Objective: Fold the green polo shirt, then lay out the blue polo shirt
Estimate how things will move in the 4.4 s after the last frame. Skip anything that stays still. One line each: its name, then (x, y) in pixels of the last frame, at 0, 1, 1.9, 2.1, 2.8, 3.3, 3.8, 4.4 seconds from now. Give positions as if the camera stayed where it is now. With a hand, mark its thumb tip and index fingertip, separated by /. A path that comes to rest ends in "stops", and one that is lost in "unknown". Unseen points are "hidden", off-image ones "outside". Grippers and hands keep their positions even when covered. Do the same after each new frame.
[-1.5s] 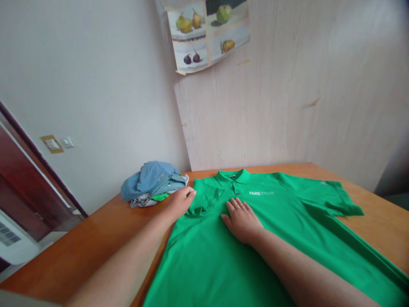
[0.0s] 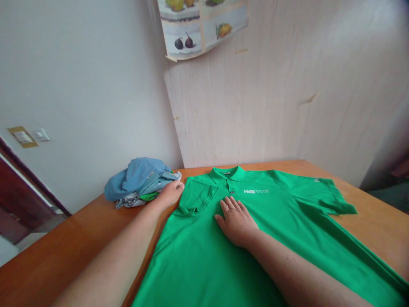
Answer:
green polo shirt: (249, 247) (236, 240) (230, 234) (228, 235) (229, 238) (234, 240) (233, 239) (229, 239)
left hand: (185, 187)/(186, 190) (175, 218)/(177, 214) (172, 219)/(175, 216) (170, 220)/(171, 218) (171, 217)/(171, 217) (175, 220)/(182, 216) (177, 220)/(182, 221) (172, 209)/(177, 208)

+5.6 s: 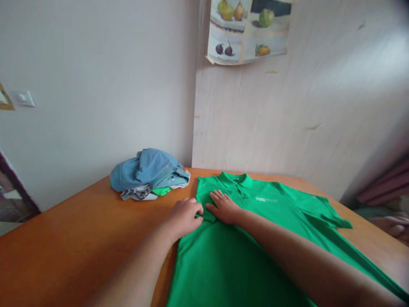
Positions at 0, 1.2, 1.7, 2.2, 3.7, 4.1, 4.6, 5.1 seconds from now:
green polo shirt: (249, 247) (264, 247) (265, 242) (265, 240) (259, 243) (255, 241) stops
left hand: (200, 217)/(202, 216) (239, 215)/(232, 210) (251, 231)/(239, 212) (252, 232)/(240, 213) (256, 231)/(242, 212) (257, 231)/(243, 213) (259, 234)/(246, 214) (223, 202)/(210, 194)
right hand: (207, 205)/(210, 192) (297, 198)/(291, 198) (324, 196)/(325, 194) (319, 190)/(320, 189) (279, 209)/(280, 200) (267, 202)/(270, 195) (261, 204)/(263, 195) (260, 203)/(262, 195)

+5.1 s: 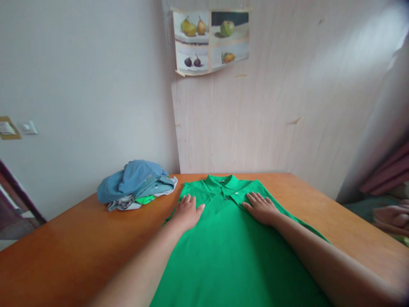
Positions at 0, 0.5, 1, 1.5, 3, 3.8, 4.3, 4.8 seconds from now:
green polo shirt: (227, 243) (227, 243) (227, 243) (227, 243) (227, 243) (234, 248) (240, 283) outside
left hand: (203, 206)/(194, 199) (206, 201)/(195, 193) (183, 199)/(182, 194) (195, 261)/(185, 234) outside outside outside unknown
right hand: (243, 204)/(247, 195) (241, 197)/(245, 190) (296, 183)/(291, 187) (287, 245)/(287, 228) outside outside outside unknown

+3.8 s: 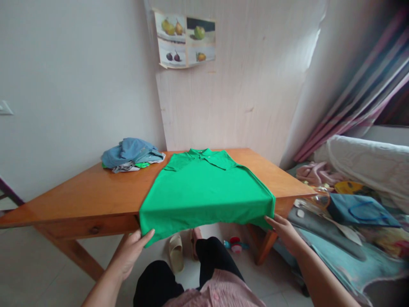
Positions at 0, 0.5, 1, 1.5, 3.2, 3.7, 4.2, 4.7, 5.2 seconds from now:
green polo shirt: (204, 186) (205, 193) (204, 191) (204, 175) (202, 174) (202, 176) (203, 177) (201, 179) (199, 177)
left hand: (156, 230)/(159, 226) (133, 247)/(135, 224) (84, 233)/(88, 228) unknown
right hand: (265, 220)/(262, 217) (292, 218)/(287, 204) (332, 192)/(317, 189) (316, 135)/(293, 138) (238, 140)/(236, 143) (236, 145)/(234, 147) (219, 150)/(218, 153) (200, 161)/(202, 159) (207, 157)/(206, 155)

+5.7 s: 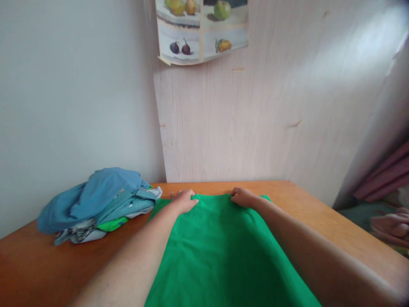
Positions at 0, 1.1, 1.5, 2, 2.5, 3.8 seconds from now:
left hand: (197, 201)/(195, 198) (198, 196)/(200, 195) (208, 208)/(204, 199) (209, 208)/(204, 198) (201, 207)/(194, 196) (193, 231)/(184, 216)
right hand: (234, 200)/(232, 198) (230, 192)/(231, 194) (225, 207)/(227, 196) (248, 203)/(253, 195) (249, 204)/(253, 196) (245, 226)/(248, 213)

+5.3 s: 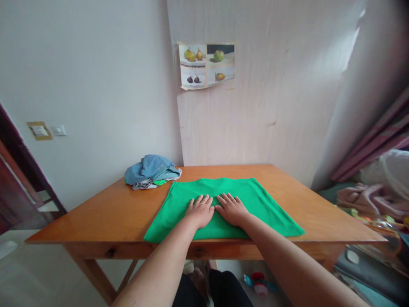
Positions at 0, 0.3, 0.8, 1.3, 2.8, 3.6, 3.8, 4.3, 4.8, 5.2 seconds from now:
left hand: (214, 208)/(212, 199) (214, 207)/(211, 199) (214, 208)/(211, 200) (193, 214)/(187, 203) (178, 215)/(181, 208) (182, 226)/(179, 207) (192, 216)/(192, 206) (199, 228)/(197, 211) stops
right hand: (216, 208)/(218, 197) (234, 207)/(238, 198) (256, 206)/(261, 199) (256, 206)/(261, 198) (220, 212)/(223, 200) (212, 225)/(214, 208) (199, 243)/(200, 216) (198, 268)/(201, 228) (228, 250)/(228, 223) (250, 224)/(251, 211)

